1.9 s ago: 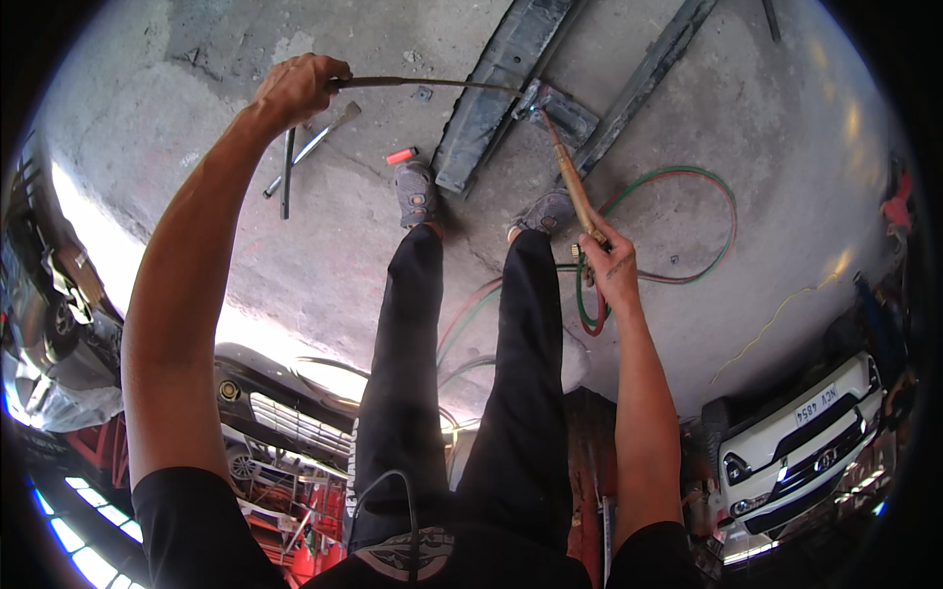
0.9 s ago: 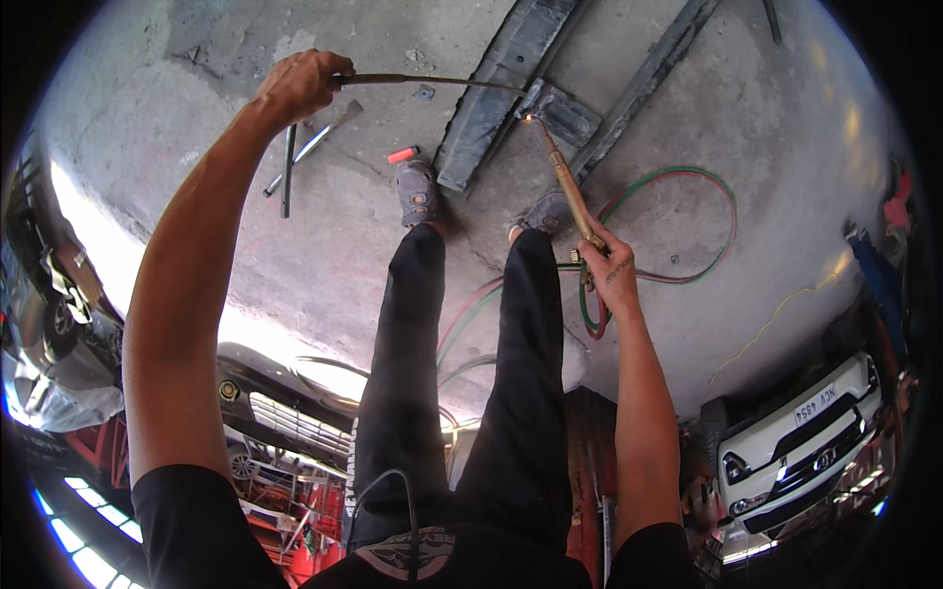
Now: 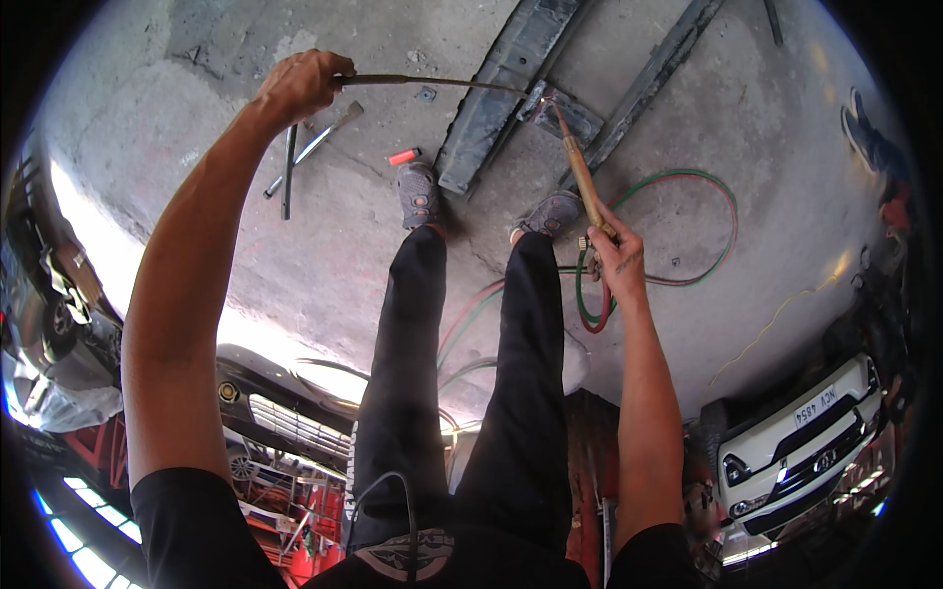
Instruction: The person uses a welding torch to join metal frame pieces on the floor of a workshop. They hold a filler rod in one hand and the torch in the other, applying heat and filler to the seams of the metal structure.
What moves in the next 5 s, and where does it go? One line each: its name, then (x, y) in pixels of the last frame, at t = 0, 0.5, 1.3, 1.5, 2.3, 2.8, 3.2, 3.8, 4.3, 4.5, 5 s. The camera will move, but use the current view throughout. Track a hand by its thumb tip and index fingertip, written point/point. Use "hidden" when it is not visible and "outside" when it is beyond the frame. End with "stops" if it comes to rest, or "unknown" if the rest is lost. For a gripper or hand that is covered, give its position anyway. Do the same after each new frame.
brass gas welding torch: (584, 177) (587, 171) (576, 183) (577, 185) (571, 189) (575, 195) (584, 185) (627, 238) (746, 304) (747, 287) (841, 309)
long thin metal rod: (417, 80) (417, 79) (414, 76) (415, 76) (429, 118) (418, 166) (371, 241) (336, 298) (315, 290) (339, 317) (426, 329)
left hand: (326, 86)/(346, 74) (328, 83)/(346, 74) (329, 76)/(344, 68) (329, 76)/(344, 68) (351, 147)/(364, 135) (353, 235)/(355, 220) (331, 310)/(329, 295) (313, 363)/(312, 354) (302, 344)/(303, 340) (344, 373)/(342, 365) (423, 406)/(414, 391)
right hand: (593, 230)/(596, 204) (597, 224)/(599, 198) (589, 240)/(592, 213) (589, 240)/(590, 213) (584, 242)/(586, 216) (578, 263)/(588, 221) (585, 259)/(594, 214) (616, 312)/(636, 263) (711, 363)/(736, 329) (730, 353)/(748, 310) (820, 385)/(830, 337)

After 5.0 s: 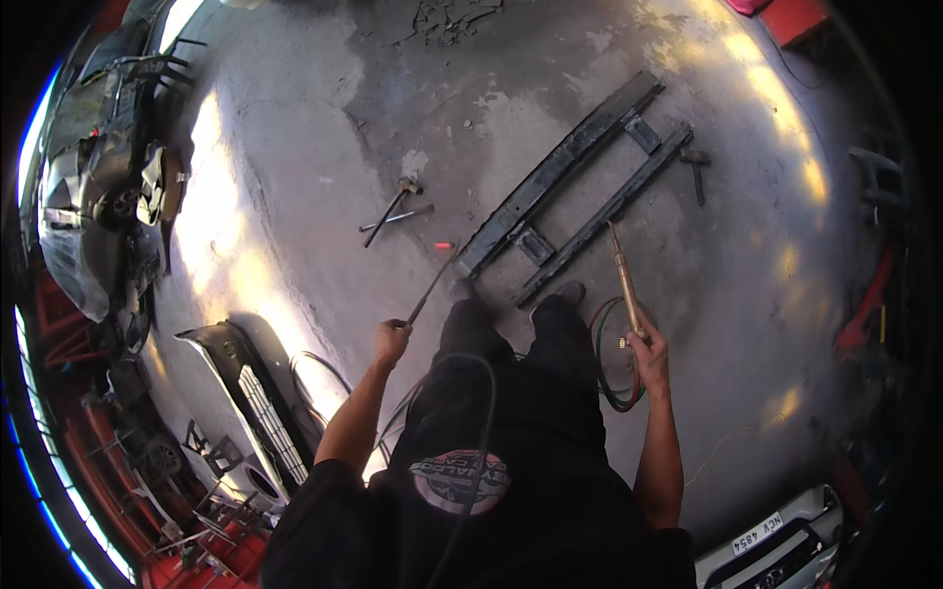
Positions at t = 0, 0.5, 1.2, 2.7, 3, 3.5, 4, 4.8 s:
brass gas welding torch: (626, 284) (537, 279) (526, 266) (524, 269) (525, 267) (530, 266) (572, 264) (710, 207)
long thin metal rod: (429, 290) (430, 316) (449, 326) (453, 334) (453, 333) (455, 331) (451, 315) (455, 274)
left hand: (409, 328)/(406, 328) (413, 355)/(414, 357) (429, 367)/(427, 369) (437, 369)/(435, 371) (436, 368)/(434, 369) (437, 365)/(436, 366) (434, 348)/(433, 347) (440, 314)/(438, 316)
right hand: (630, 334)/(635, 310) (535, 299)/(544, 289) (521, 290)/(531, 273) (518, 293)/(530, 277) (519, 294)/(527, 275) (523, 293)/(533, 273) (565, 299)/(576, 281) (713, 236)/(712, 228)

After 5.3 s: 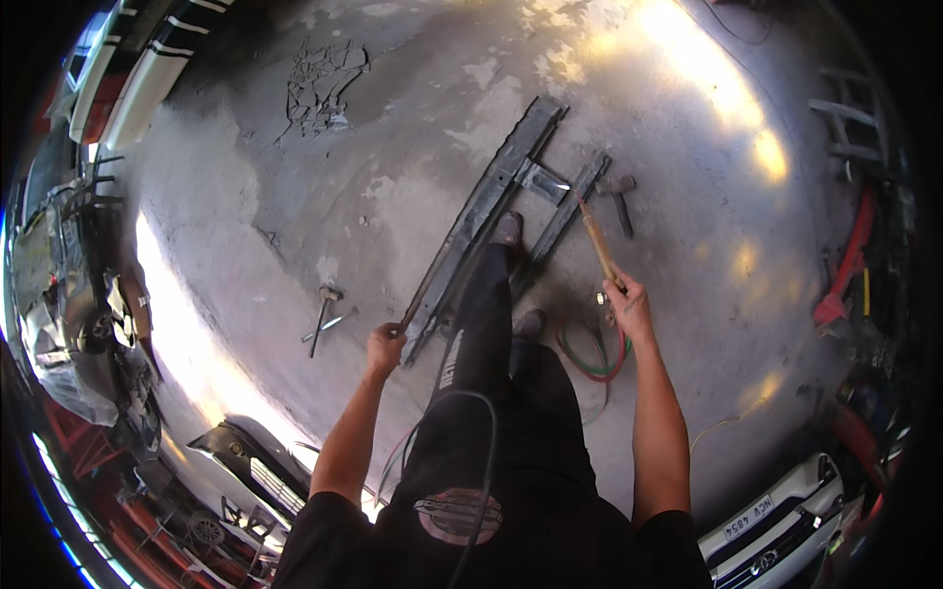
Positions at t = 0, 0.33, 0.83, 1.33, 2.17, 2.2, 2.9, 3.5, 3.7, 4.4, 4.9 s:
brass gas welding torch: (600, 247) (581, 206) (569, 195) (566, 193) (563, 194) (563, 193) (561, 192) (564, 189) (563, 187) (552, 185) (551, 189)
long thin metal rod: (415, 297) (464, 207) (504, 172) (517, 155) (510, 150) (510, 149) (509, 146) (516, 145) (514, 141) stops
left hand: (403, 336)/(402, 330) (442, 232)/(444, 230) (479, 200)/(479, 201) (497, 180)/(496, 181) (482, 160)/(483, 161) (480, 158)/(481, 159) (479, 153)/(482, 154) (489, 148)/(490, 147) (487, 143)/(487, 143) (504, 156)/(504, 160) (479, 146)/(480, 149)
right hand: (607, 285)/(608, 269) (591, 234)/(592, 223) (577, 215)/(576, 209) (576, 212)/(574, 207) (568, 215)/(570, 208) (567, 215)/(570, 208) (568, 220)/(570, 205) (569, 210)/(571, 204) (567, 208)/(568, 206) (554, 200)/(562, 197) (552, 209)/(556, 207)

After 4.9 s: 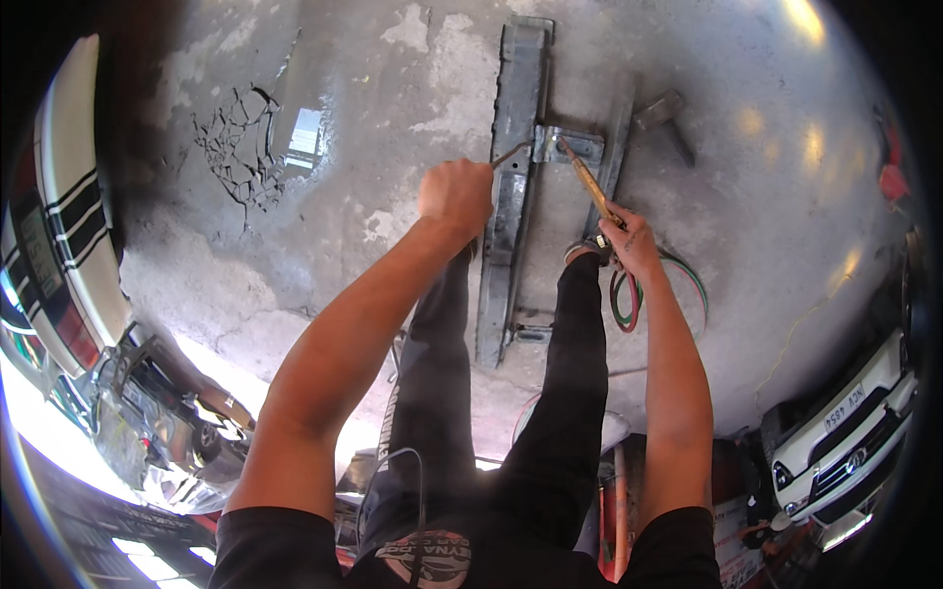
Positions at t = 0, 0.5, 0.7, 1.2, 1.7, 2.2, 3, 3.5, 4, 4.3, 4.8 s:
long thin metal rod: (505, 156) (495, 155) (494, 154) (493, 154) (489, 154) (485, 151) (478, 150) stops
left hand: (470, 196)/(473, 194) (449, 188)/(453, 182) (453, 187)/(451, 180) (447, 187)/(451, 181) (448, 183)/(445, 175) (438, 176)/(436, 170) (431, 170)/(429, 168) (422, 169)/(425, 164) stops

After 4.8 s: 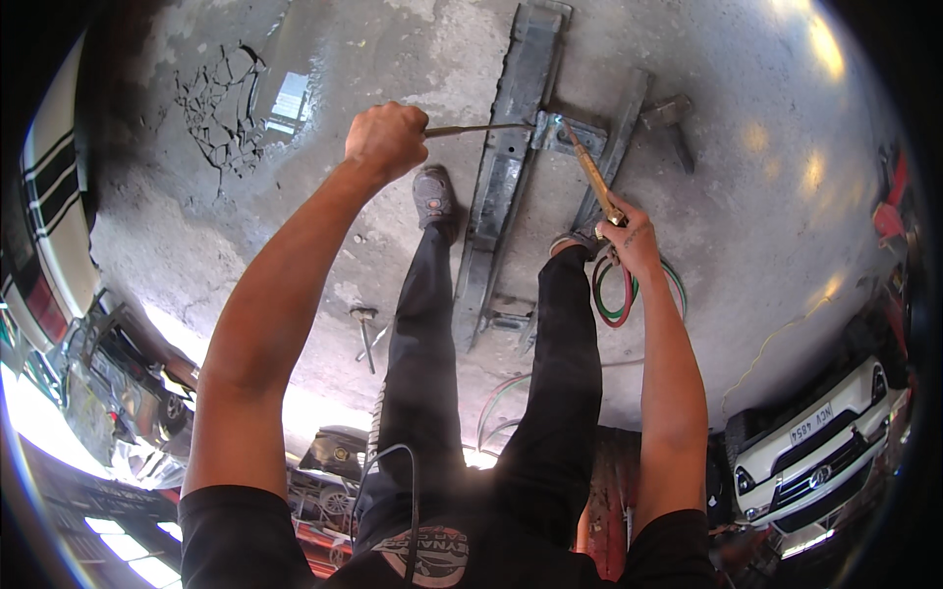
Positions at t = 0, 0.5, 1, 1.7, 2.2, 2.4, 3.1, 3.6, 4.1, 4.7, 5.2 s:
long thin metal rod: (471, 128) (469, 127) (469, 127) (467, 127) (465, 126) (465, 125) (463, 122) (473, 138) (526, 154) (490, 139) (484, 136)
left hand: (410, 141)/(414, 135) (408, 141)/(412, 135) (409, 139)/(412, 134) (409, 137)/(409, 133) (408, 136)/(409, 131) (406, 133)/(407, 129) (399, 128)/(400, 125) (413, 160)/(417, 156) (526, 208)/(523, 207) (433, 174)/(440, 169) (423, 167)/(432, 161)
right hand: (604, 227)/(608, 195) (600, 216)/(607, 194) (603, 216)/(607, 198) (605, 217)/(606, 200) (603, 211)/(607, 195) (606, 219)/(608, 201) (604, 227)/(606, 207) (603, 229)/(605, 210) (596, 233)/(599, 213) (603, 224)/(607, 204) (606, 214)/(609, 193)

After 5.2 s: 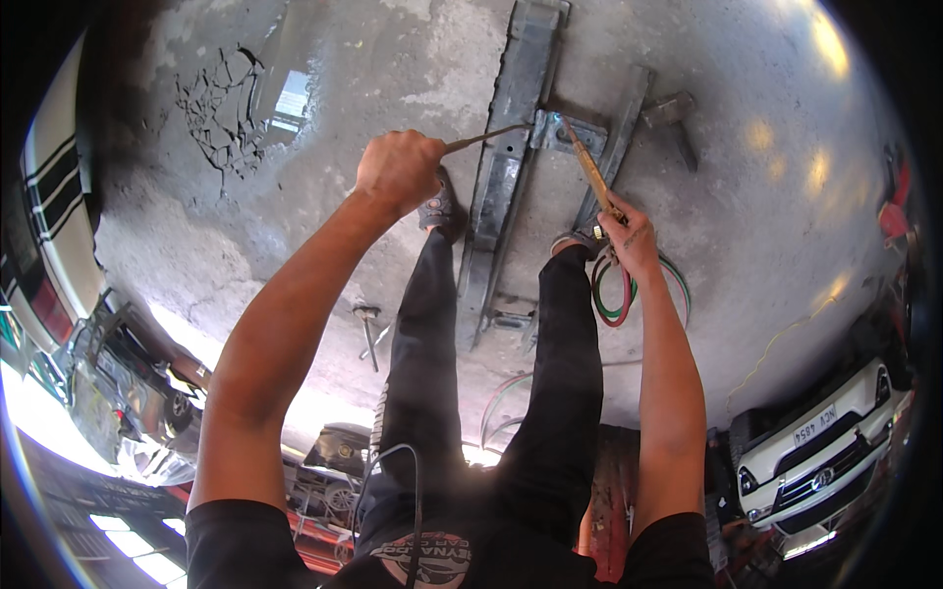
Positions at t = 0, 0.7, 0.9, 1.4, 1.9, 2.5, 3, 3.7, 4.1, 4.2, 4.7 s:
brass gas welding torch: (594, 177) (592, 184) (589, 187) stops
left hand: (418, 170)/(427, 164) (411, 162)/(419, 159) (412, 165)/(422, 156) (409, 163)/(421, 154) (406, 157)/(415, 153) (404, 157)/(413, 153) (405, 155)/(413, 152) (403, 151)/(409, 149) stops
right hand: (604, 215)/(609, 194) (604, 225)/(607, 205) (603, 229)/(605, 208) (600, 236)/(602, 214) (599, 239)/(602, 217) (596, 252)/(600, 220) (595, 254)/(600, 222) (597, 253)/(601, 221) (596, 252)/(600, 221) (596, 251)/(600, 219) (595, 240)/(600, 219)

